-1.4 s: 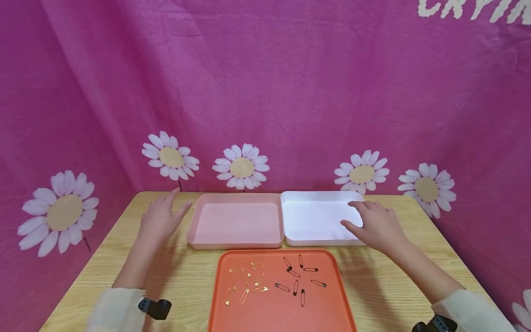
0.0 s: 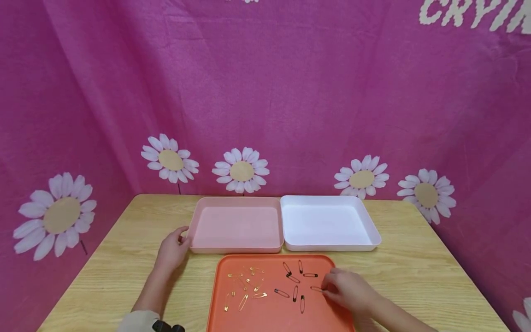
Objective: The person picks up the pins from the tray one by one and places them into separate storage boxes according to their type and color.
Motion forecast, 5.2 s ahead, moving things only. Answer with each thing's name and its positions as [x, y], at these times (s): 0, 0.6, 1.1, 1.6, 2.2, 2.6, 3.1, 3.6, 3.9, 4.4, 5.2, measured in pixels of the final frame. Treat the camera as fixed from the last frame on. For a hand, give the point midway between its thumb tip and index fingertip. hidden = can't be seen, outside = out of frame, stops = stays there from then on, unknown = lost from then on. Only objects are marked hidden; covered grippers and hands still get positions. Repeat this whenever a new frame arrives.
black safety pin: [318, 290] [318, 290] [316, 279] [308, 264] [294, 248] [281, 241] [272, 235] [261, 233] [254, 231] [249, 232] [251, 235]
right hand: [324, 287] [326, 286] [326, 276] [317, 262] [304, 247] [291, 242] [281, 236] [271, 234] [264, 233] [258, 232] [259, 230]

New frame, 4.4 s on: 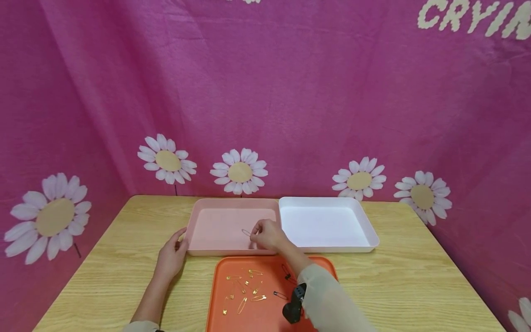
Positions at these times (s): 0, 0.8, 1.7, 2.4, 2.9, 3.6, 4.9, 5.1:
black safety pin: [309, 277] [309, 277] [309, 277] [309, 277] [309, 277] [310, 277] [311, 265] [306, 260]
right hand: [257, 234] [257, 231] [267, 235] [295, 247] [316, 259] [317, 273] [317, 262] [313, 257]

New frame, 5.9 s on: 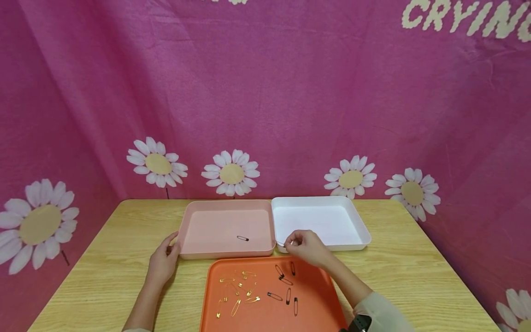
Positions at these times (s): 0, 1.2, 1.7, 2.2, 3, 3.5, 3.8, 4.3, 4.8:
black safety pin: [281, 244] [251, 234] [244, 231] [240, 232] [243, 238] [246, 241] stops
right hand: [287, 243] [261, 234] [256, 231] [251, 231] [252, 229] [256, 227] [260, 229] [273, 237] [291, 249]

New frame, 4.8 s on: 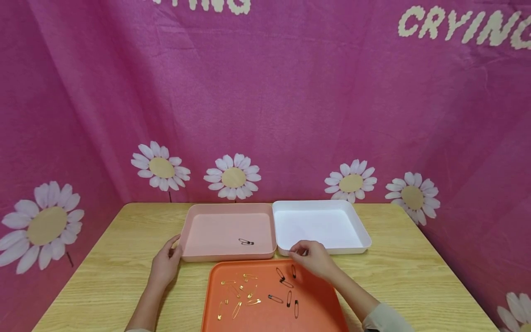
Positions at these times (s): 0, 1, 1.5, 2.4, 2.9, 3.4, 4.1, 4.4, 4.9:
black safety pin: [294, 271] [294, 271] [292, 270] [294, 263] [289, 251] [284, 245] [276, 238] [271, 235] [267, 232]
right hand: [291, 251] [297, 274] [299, 272] [301, 263] [297, 253] [293, 245] [284, 239] [280, 235] [275, 232]

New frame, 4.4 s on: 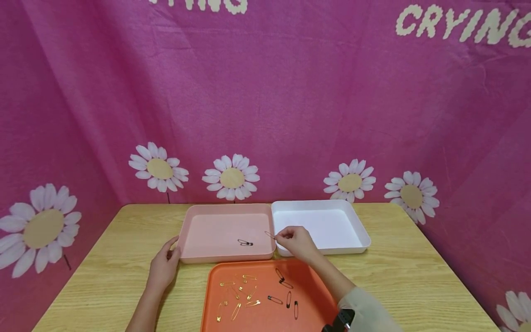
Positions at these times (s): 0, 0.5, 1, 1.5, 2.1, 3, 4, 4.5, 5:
black safety pin: [270, 235] [266, 232] [259, 230] [251, 231] [244, 231] [245, 241] [243, 250] stops
right hand: [279, 236] [274, 233] [267, 231] [260, 230] [254, 231] [254, 235] [258, 233] [267, 239] [275, 251]

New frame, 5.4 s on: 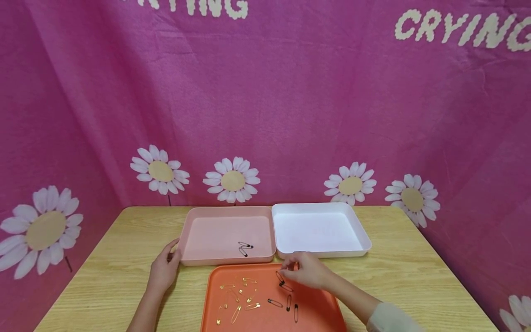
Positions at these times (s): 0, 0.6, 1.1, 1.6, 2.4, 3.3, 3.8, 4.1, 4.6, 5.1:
black safety pin: [296, 313] [296, 313] [295, 316] [295, 315] [292, 295] [285, 266] [276, 254] [270, 250] [262, 245] [255, 241]
right hand: [283, 268] [298, 299] [299, 303] [304, 304] [302, 292] [295, 265] [286, 256] [280, 252] [272, 248] [265, 244]

